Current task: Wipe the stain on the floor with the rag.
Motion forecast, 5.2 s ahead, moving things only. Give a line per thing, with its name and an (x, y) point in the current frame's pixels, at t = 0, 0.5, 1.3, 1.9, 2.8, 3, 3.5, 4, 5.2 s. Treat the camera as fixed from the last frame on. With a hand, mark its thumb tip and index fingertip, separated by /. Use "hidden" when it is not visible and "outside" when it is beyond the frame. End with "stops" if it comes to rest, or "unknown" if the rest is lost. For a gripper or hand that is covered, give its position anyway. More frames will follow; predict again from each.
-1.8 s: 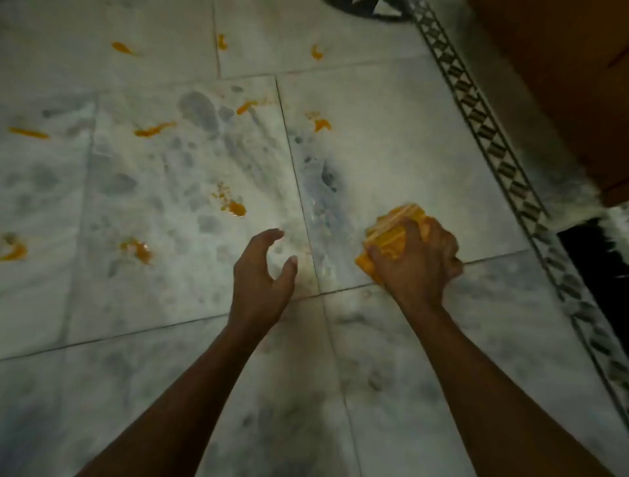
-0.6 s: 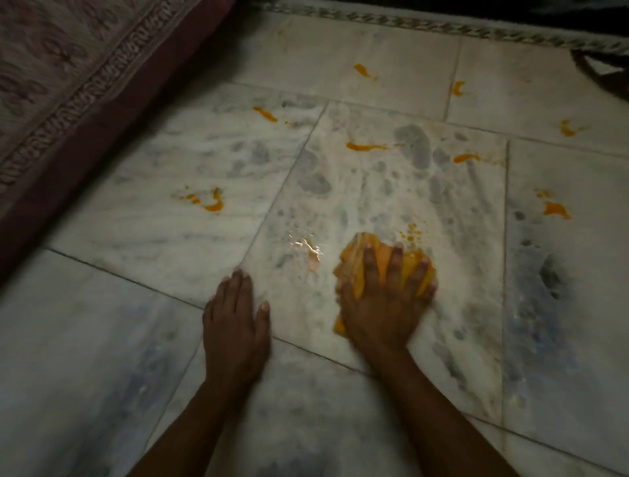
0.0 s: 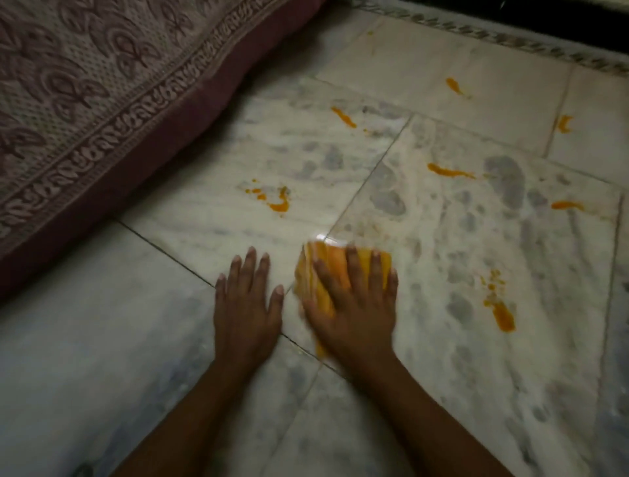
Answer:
orange-yellow rag: (341, 281) (321, 273) (317, 185) (266, 170) (314, 168) (267, 195) (289, 161) (312, 134) (325, 137)
left hand: (278, 290)/(263, 259) (241, 260)/(231, 235) (213, 235)/(205, 215) (214, 235)/(201, 208) (214, 236)/(202, 214) (212, 231)/(201, 213) (250, 197)/(228, 186) (249, 196)/(227, 180) (276, 150)/(270, 134)
right hand: (312, 296)/(328, 258) (295, 290)/(309, 251) (285, 189)/(312, 166) (243, 186)/(253, 155) (279, 175)/(304, 152) (251, 209)/(255, 179) (269, 173)/(276, 146) (285, 137)/(304, 122) (302, 152)/(312, 127)

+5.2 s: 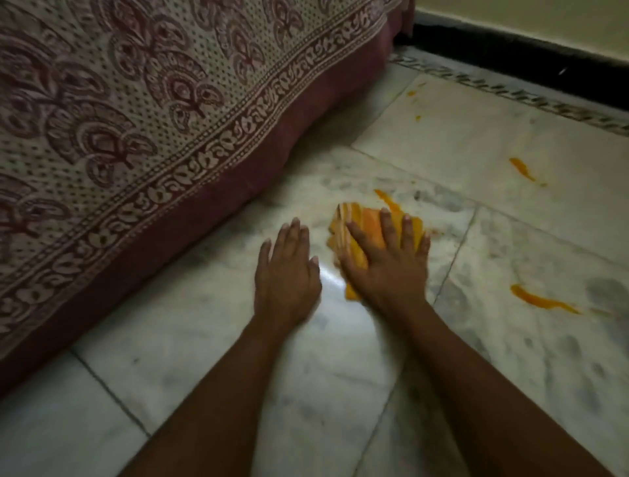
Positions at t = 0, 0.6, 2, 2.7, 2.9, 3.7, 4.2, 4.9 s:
orange-yellow rag: (374, 239) (378, 211) (405, 196) (396, 176) (393, 206) (458, 161) (445, 147) (426, 125)
left hand: (311, 256)/(300, 228) (310, 256)/(303, 222) (310, 255)/(302, 223) (310, 261)/(300, 234) (323, 230)/(322, 213) (356, 195)/(354, 171) (378, 155)/(372, 133) (371, 150)/(368, 140)
right hand: (343, 257)/(356, 224) (349, 227)/(362, 194) (365, 200)/(391, 178) (361, 179)/(387, 162) (367, 226)/(384, 191) (421, 159)/(451, 148) (409, 142)/(436, 131) (399, 135)/(414, 118)

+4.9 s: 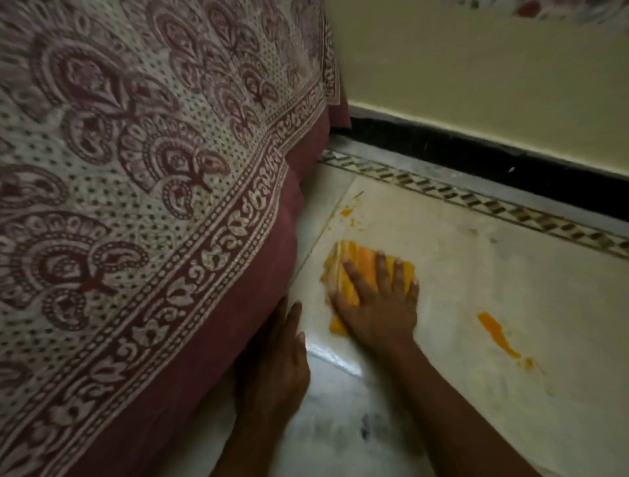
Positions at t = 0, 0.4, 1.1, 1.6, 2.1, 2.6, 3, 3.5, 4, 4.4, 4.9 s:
orange-yellow rag: (367, 278) (379, 265) (388, 278) (375, 237) (346, 228) (341, 225) (379, 211) (424, 245) (467, 285) (497, 312) (526, 324)
left hand: (296, 335)/(292, 307) (321, 351)/(323, 312) (342, 326)/(339, 289) (341, 326)/(338, 289) (343, 328)/(339, 291) (341, 324)/(337, 287) (337, 321)/(336, 287) (338, 322)/(337, 290) (352, 339)/(352, 302) (393, 369)/(382, 322) (390, 363)/(377, 320)
right hand: (333, 298)/(350, 264) (344, 274)/(362, 250) (375, 299)/(376, 262) (361, 249)/(365, 221) (333, 238)/(333, 213) (325, 233)/(328, 210) (353, 218)/(363, 200) (397, 247)/(410, 228) (431, 281)/(446, 260) (455, 311)/(486, 288) (501, 331)/(513, 305)

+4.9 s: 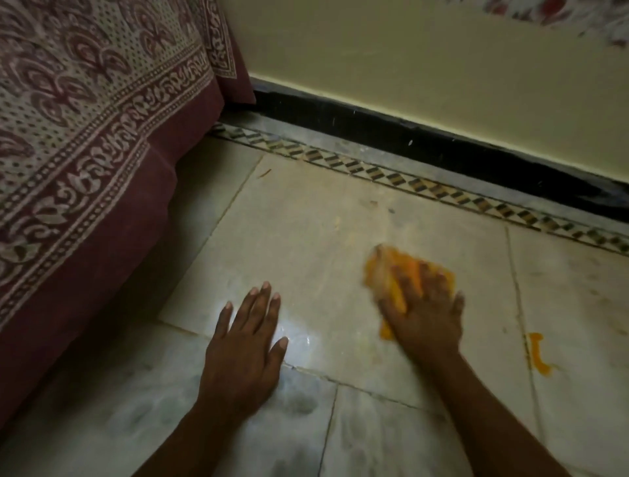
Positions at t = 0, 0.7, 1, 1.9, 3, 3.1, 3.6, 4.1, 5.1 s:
orange-yellow rag: (407, 285) (439, 269) (400, 345) (387, 429) outside outside outside outside outside
left hand: (281, 336)/(273, 296) (283, 340)/(276, 296) (284, 340)/(276, 296) (290, 431)/(279, 364) outside outside outside outside outside
right hand: (384, 294)/(400, 269) (406, 268)/(429, 251) (383, 365)/(390, 327) (357, 455)/(370, 403) outside outside outside outside outside

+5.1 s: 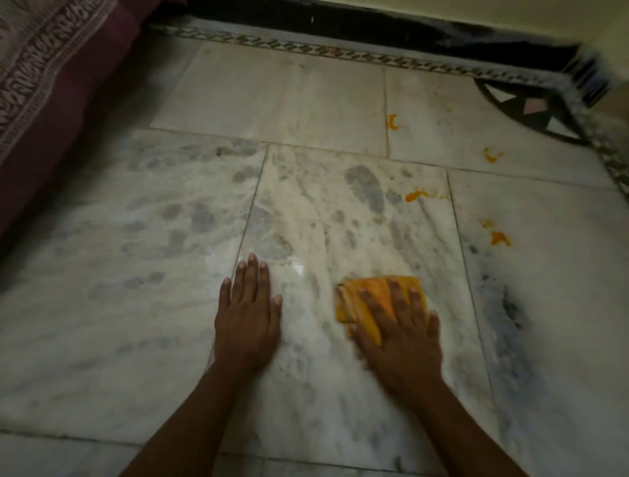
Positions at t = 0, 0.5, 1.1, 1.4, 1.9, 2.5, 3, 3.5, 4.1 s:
orange-yellow rag: (381, 311) (399, 334) (440, 339) (395, 390) (431, 426) (488, 365) (484, 332) (465, 313) (471, 285)
left hand: (275, 297)/(260, 265) (282, 308)/(265, 274) (286, 318)/(266, 280) (300, 360)/(280, 316) (360, 409)/(346, 357) (398, 291)/(387, 256) (381, 275)/(375, 249) (373, 272)/(365, 246) (371, 273)/(364, 247)
right hand: (358, 329)/(369, 290) (372, 347)/(386, 310) (403, 340)/(423, 310) (370, 417)/(378, 372) (394, 453)/(403, 402) (446, 369)/(469, 333) (443, 336)/(466, 304) (434, 320)/(447, 288) (438, 274)/(453, 257)

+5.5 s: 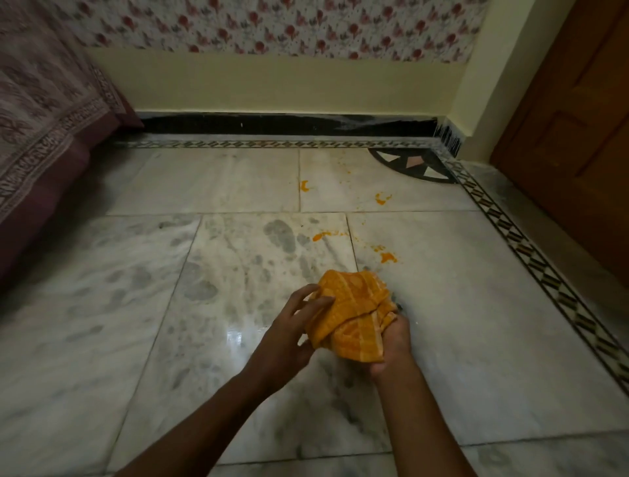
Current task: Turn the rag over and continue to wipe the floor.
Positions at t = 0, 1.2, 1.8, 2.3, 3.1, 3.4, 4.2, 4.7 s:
orange-yellow rag: (353, 315) (332, 312) (334, 328) (333, 330) (337, 345) (333, 321) (330, 318) (332, 300)
left hand: (325, 335)/(332, 294) (315, 292)/(305, 266) (325, 312)/(315, 286) (359, 376)/(348, 348) (327, 346)/(324, 343) (297, 292)/(319, 307) (325, 304)/(322, 253) (317, 289)/(315, 251)
right hand: (387, 299)/(356, 287) (367, 287)/(347, 285) (354, 315)/(362, 294) (363, 324)/(363, 305) (344, 336)/(348, 334) (339, 302)/(348, 276) (353, 288)/(342, 302) (348, 313)/(358, 265)

